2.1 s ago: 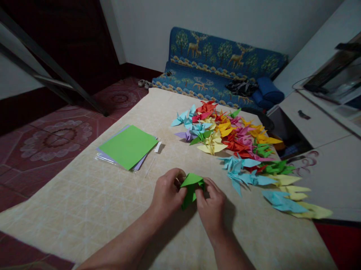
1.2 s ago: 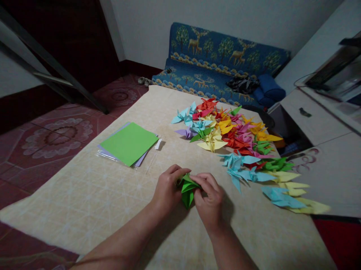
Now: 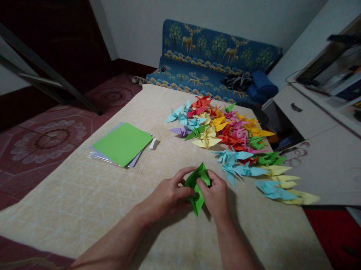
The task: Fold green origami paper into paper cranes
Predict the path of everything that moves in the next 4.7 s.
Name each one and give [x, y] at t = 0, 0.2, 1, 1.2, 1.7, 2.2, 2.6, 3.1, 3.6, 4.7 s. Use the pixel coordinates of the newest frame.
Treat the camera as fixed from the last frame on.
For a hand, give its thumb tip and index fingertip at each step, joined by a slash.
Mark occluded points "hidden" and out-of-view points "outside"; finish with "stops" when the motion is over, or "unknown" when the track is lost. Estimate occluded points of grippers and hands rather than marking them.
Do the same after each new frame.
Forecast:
folded green origami paper: [196, 189] [194, 187] [193, 190] [192, 192] [192, 192] [193, 181] [191, 176] [190, 180] [188, 193] [202, 175]
left hand: [188, 199]/[196, 197] [188, 196]/[190, 195] [183, 191]/[192, 188] [184, 191]/[188, 192] [187, 190]/[189, 193] [186, 188]/[184, 190] [187, 183]/[178, 187] [186, 176]/[185, 181] [188, 181]/[182, 193] [193, 186]/[187, 178]
right hand: [200, 180]/[199, 180] [197, 180]/[197, 181] [198, 179]/[197, 182] [197, 182]/[193, 179] [198, 188]/[194, 169] [195, 181]/[194, 183] [191, 187]/[195, 170] [191, 179]/[192, 182] [190, 181]/[189, 189] [210, 173]/[206, 180]

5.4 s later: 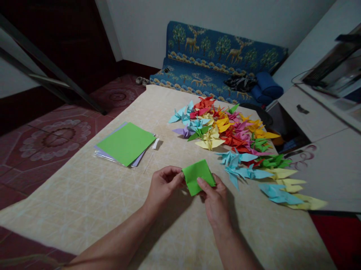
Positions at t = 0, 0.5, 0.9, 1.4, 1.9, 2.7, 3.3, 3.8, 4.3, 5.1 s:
folded green origami paper: [198, 176] [193, 180] [194, 184] [194, 183] [196, 184] [197, 182] [194, 184] [196, 179] [191, 183] [190, 174]
left hand: [187, 173]/[185, 175] [182, 170]/[180, 174] [184, 174]/[183, 177] [185, 172]/[182, 175] [187, 176]/[183, 178] [186, 179]/[188, 182] [184, 192]/[192, 186] [186, 206]/[191, 185] [179, 197]/[182, 181] [182, 181]/[188, 179]
right hand: [199, 179]/[202, 179] [191, 184]/[193, 182] [191, 188]/[193, 183] [191, 186]/[193, 181] [195, 186]/[198, 185] [202, 183]/[199, 182] [209, 186]/[198, 186] [167, 206]/[181, 170] [190, 198]/[191, 178] [195, 188]/[190, 179]

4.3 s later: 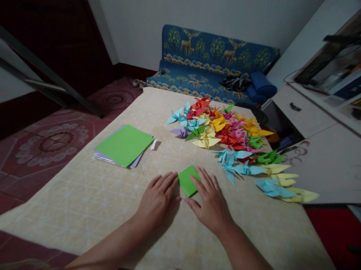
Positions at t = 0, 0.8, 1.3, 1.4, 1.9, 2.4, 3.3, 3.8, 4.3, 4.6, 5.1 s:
folded green origami paper: [190, 181] [189, 173] [195, 184] [196, 182] [192, 182] [187, 191] [180, 180] [179, 187] stops
left hand: [178, 195]/[181, 180] [180, 180]/[186, 177] [181, 187]/[190, 177] [183, 192]/[191, 182] [185, 178]/[184, 179] [183, 177]/[183, 176] [175, 170]/[176, 169] [173, 181]/[177, 180] [170, 193]/[173, 191] [170, 189]/[172, 191] [170, 187]/[171, 190]
right hand: [189, 196]/[190, 176] [194, 186]/[188, 178] [199, 172]/[199, 178] [200, 170]/[199, 175] [200, 173]/[194, 181] [191, 178]/[191, 169] [189, 190]/[183, 180] [188, 191]/[181, 191] [185, 195]/[181, 196] [188, 190]/[185, 194] [189, 191]/[190, 196]

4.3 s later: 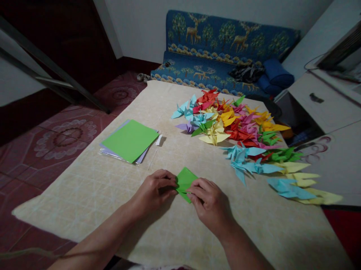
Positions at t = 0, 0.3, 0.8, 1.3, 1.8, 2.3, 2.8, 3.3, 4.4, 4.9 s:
folded green origami paper: [186, 183] [186, 184] [186, 184] [186, 184] [186, 184] [187, 186] [188, 178] [180, 195] [182, 190] [183, 190]
left hand: [176, 190]/[179, 188] [176, 186]/[178, 188] [175, 184]/[177, 187] [176, 183]/[176, 187] [173, 183]/[176, 183] [170, 183]/[175, 179] [181, 173]/[178, 168] [185, 186]/[189, 188] [181, 207]/[181, 199] [181, 196]/[182, 195]
right hand: [191, 193]/[187, 193] [194, 188]/[191, 191] [196, 188]/[196, 194] [196, 185]/[196, 192] [196, 186]/[196, 188] [195, 187]/[196, 184] [187, 183]/[190, 184] [202, 189]/[199, 187] [190, 199]/[186, 197] [194, 193]/[189, 195]

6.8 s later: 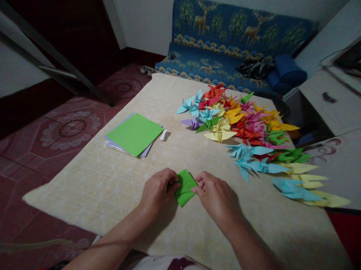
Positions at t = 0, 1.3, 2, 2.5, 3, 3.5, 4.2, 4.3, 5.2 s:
folded green origami paper: [186, 187] [193, 161] [194, 160] [202, 168] [201, 166] [200, 166] [212, 168] [210, 168] [203, 171]
left hand: [176, 184]/[176, 184] [190, 154]/[187, 166] [201, 163]/[194, 163] [207, 175]/[199, 169] [193, 159]/[190, 159] [198, 164]/[193, 158] [208, 171]/[202, 166] [207, 171]/[201, 168] [201, 170]/[201, 164]
right hand: [196, 189]/[197, 185] [192, 171]/[195, 180] [192, 174]/[196, 181] [206, 164]/[206, 171] [205, 165]/[205, 170] [205, 165]/[204, 165] [207, 163]/[206, 163] [212, 161]/[209, 164] [206, 163]/[207, 161]

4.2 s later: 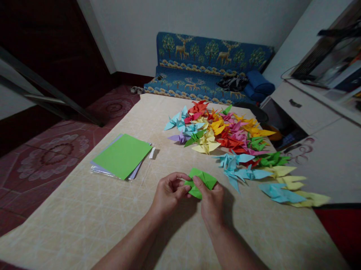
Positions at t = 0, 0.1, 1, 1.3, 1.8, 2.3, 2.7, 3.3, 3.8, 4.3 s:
folded green origami paper: [200, 182] [199, 183] [192, 186] [192, 190] [190, 178] [189, 177] [190, 177] [185, 178] [185, 179] [186, 186]
left hand: [195, 186]/[190, 182] [194, 187]/[189, 183] [190, 185]/[189, 179] [189, 180]/[188, 181] [186, 179]/[183, 172] [185, 177]/[181, 172] [184, 177]/[181, 173] [178, 170]/[178, 171] [177, 169]/[179, 172] [181, 173]/[182, 177]
right hand: [195, 177]/[196, 177] [200, 175]/[199, 178] [193, 178]/[195, 175] [194, 178]/[194, 184] [194, 180]/[204, 168] [198, 179]/[205, 170] [197, 178]/[204, 170] [200, 177]/[200, 175] [197, 178]/[199, 174] [197, 183]/[193, 179]

